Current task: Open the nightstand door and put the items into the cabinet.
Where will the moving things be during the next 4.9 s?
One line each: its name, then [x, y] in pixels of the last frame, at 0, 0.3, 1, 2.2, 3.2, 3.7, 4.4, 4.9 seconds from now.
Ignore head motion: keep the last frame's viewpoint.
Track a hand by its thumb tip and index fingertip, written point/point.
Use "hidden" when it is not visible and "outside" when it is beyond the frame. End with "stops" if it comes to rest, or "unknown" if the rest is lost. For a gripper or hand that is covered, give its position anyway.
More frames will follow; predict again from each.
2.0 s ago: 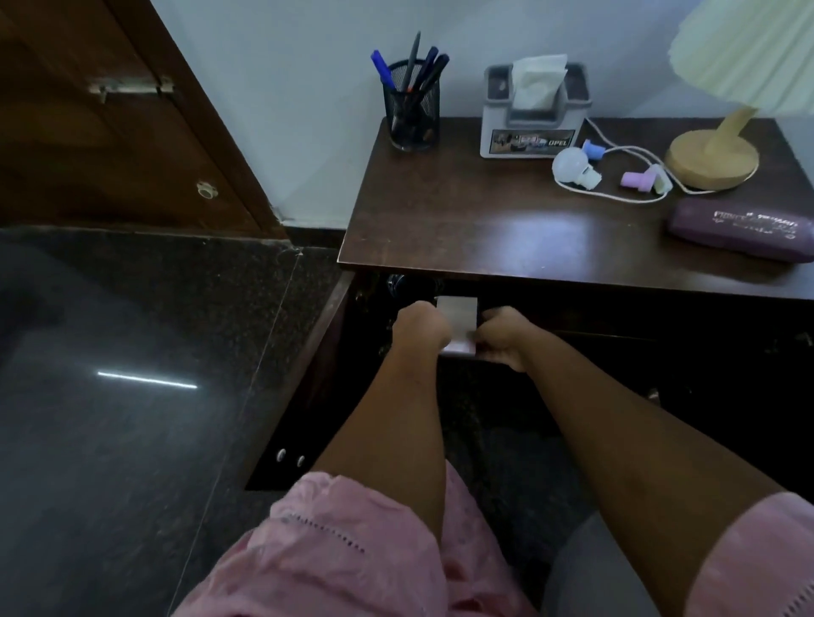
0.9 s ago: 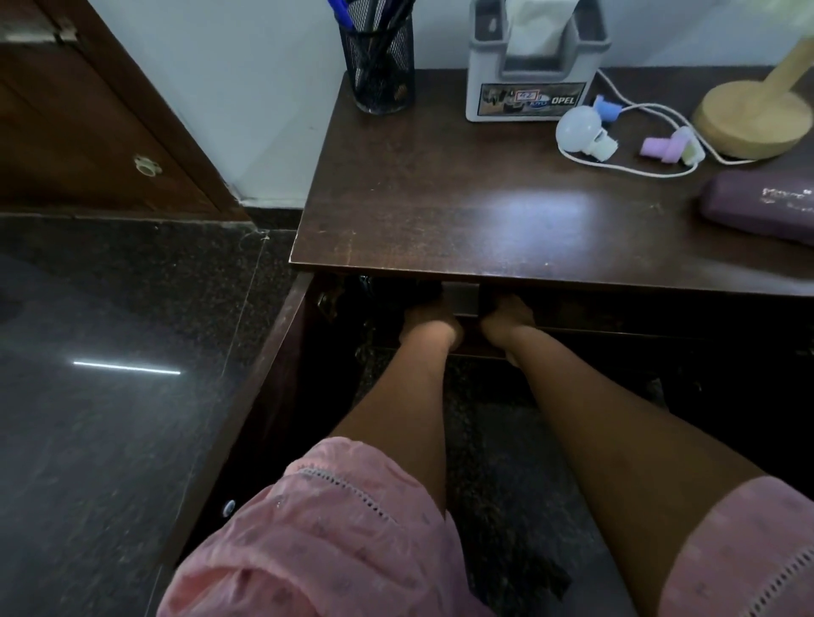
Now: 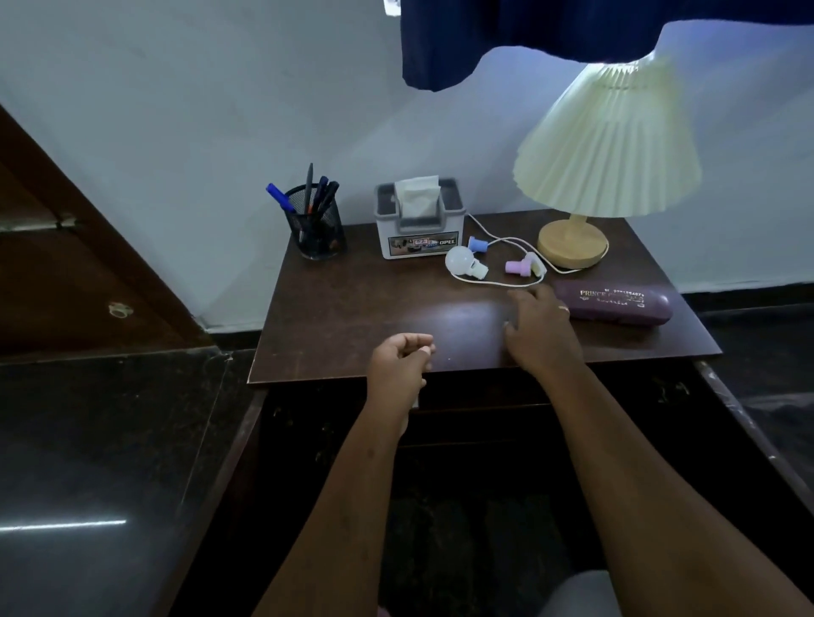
purple glasses case: [613, 304] [623, 306] [508, 354] [436, 389] [441, 391] [454, 396] stops
left hand: [423, 347]/[434, 338] [452, 335]/[463, 327] [462, 401]/[478, 417] [441, 412]/[439, 403] [460, 423]/[457, 415] [450, 480]/[453, 447] [429, 379]/[427, 340] [458, 348]/[459, 314]
right hand: [509, 322]/[511, 289] [562, 312]/[566, 275] [480, 362]/[501, 324] [425, 393]/[454, 380] [460, 395]/[461, 372] [485, 472]/[471, 435] [484, 347]/[471, 326] [517, 274]/[519, 242]

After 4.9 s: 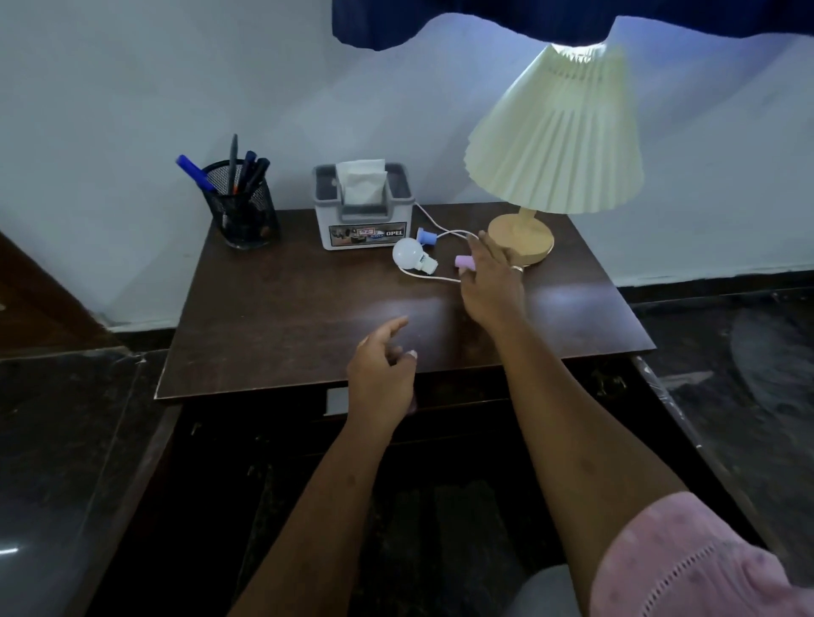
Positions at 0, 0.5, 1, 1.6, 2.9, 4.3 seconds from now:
small pink bottle: [466, 263] [444, 266] [348, 320] [363, 318] [415, 369] [478, 412]
small blue bottle: [426, 237] [426, 237] [426, 237] [423, 239] [452, 366] [540, 373]
left hand: [408, 349]/[408, 312] [401, 342]/[395, 317] [362, 311]/[371, 304] [371, 311]/[366, 309] [423, 365]/[423, 362] [482, 413]/[477, 403]
right hand: [468, 269]/[470, 235] [436, 267]/[435, 260] [367, 307]/[361, 310] [435, 254]/[429, 236] [449, 350]/[449, 357] [499, 403]/[498, 372]

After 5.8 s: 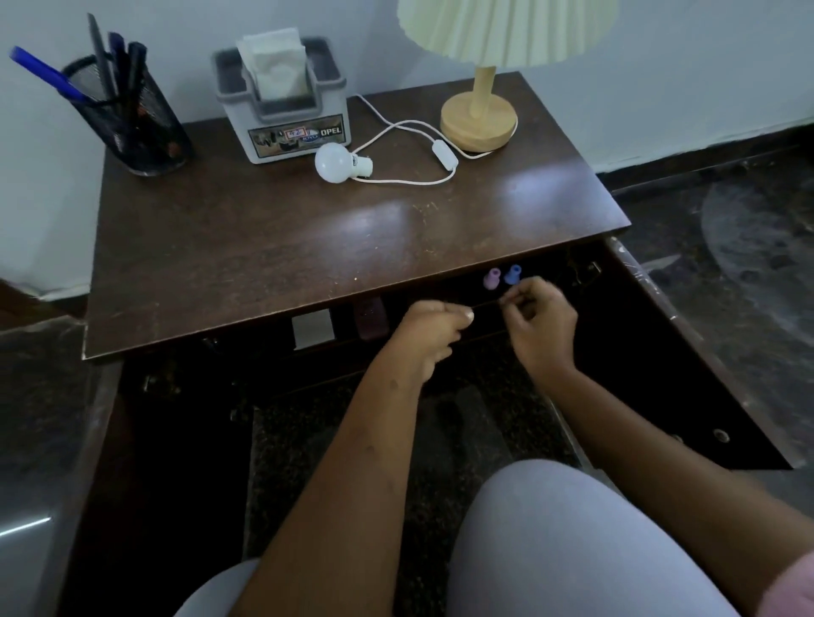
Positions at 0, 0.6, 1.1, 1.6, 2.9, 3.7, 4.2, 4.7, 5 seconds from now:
white light bulb: [341, 163] [337, 164] [345, 164] [462, 329] [438, 288] stops
brown nightstand door: [687, 363] [687, 363] [687, 363] [687, 363] [687, 363] [708, 396] [658, 384] [562, 339] [536, 312]
left hand: [475, 316]/[475, 312] [308, 218]/[312, 210] [321, 222]/[332, 210] [430, 330]/[441, 335] [422, 324]/[420, 308] [589, 320]/[579, 301] [691, 408]/[659, 395] [489, 375]/[479, 368] [432, 334]/[431, 339]
right hand: [508, 302]/[508, 300] [355, 195]/[355, 148] [356, 184]/[362, 158] [469, 350]/[472, 325] [431, 303]/[458, 278] [628, 292]/[644, 270] [697, 362]/[682, 391] [484, 358]/[487, 368] [431, 321]/[450, 334]

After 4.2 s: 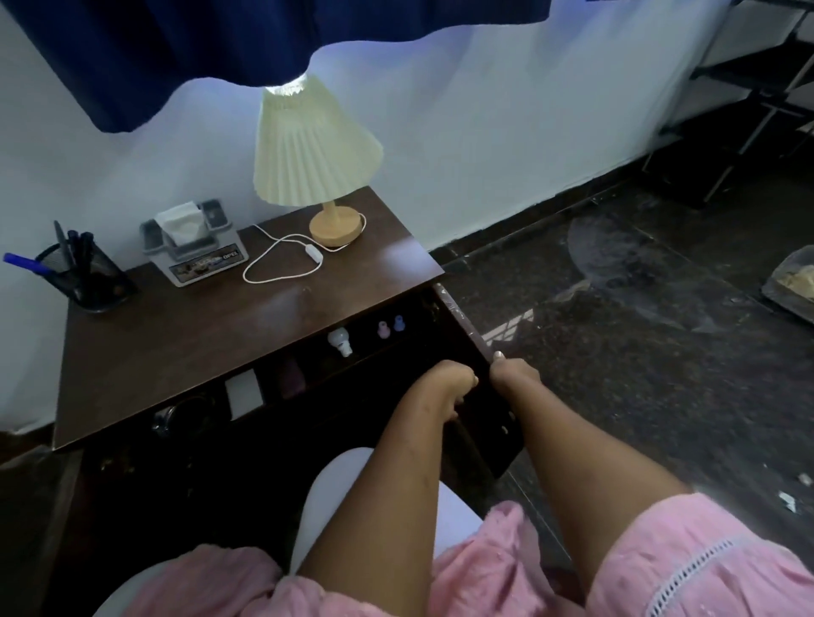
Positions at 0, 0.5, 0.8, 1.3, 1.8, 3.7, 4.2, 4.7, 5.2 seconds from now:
brown nightstand door: [481, 375] [398, 359] [378, 342] [359, 341] [340, 340] [316, 355] stops
brown nightstand door: [70, 541] [70, 541] [70, 541] [70, 541] [70, 541] [186, 450] [181, 439] [179, 440] [205, 416]
left hand: [474, 382]/[469, 381] [350, 394]/[351, 392] [309, 375]/[313, 380] [319, 390]/[310, 367] [281, 388]/[275, 376] [232, 407]/[233, 408] [241, 401]/[238, 384] [244, 384]/[225, 378] [219, 301]/[189, 279]
right hand: [500, 354]/[510, 377] [354, 385]/[371, 395] [316, 368]/[345, 376] [304, 386]/[319, 376] [295, 391]/[317, 376] [308, 357]/[317, 378] [279, 352]/[289, 371] [274, 336]/[293, 353] [258, 266]/[268, 245]

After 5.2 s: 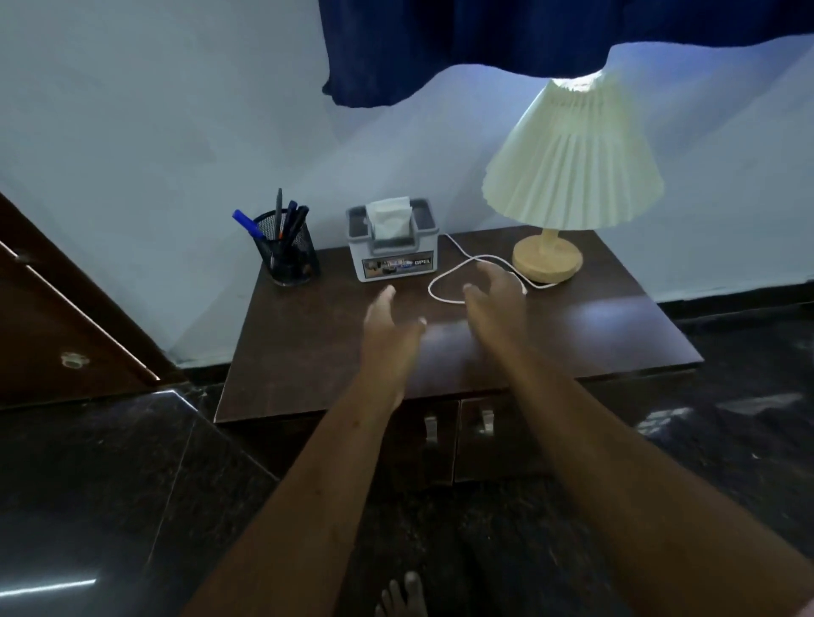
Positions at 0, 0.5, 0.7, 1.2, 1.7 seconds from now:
grey tissue holder: [393, 242] [391, 238] [404, 234] [408, 222] [408, 222]
black mesh pen holder: [286, 248] [286, 248] [286, 248] [286, 248] [310, 238]
left hand: [419, 316]/[390, 281] [349, 231]/[360, 240] [363, 228]/[369, 237] [240, 260]/[244, 267] [257, 205]/[288, 213]
right hand: [466, 285]/[478, 263] [429, 210]/[424, 215] [445, 212]/[444, 215] [362, 201]/[370, 194] [289, 244]/[314, 209]

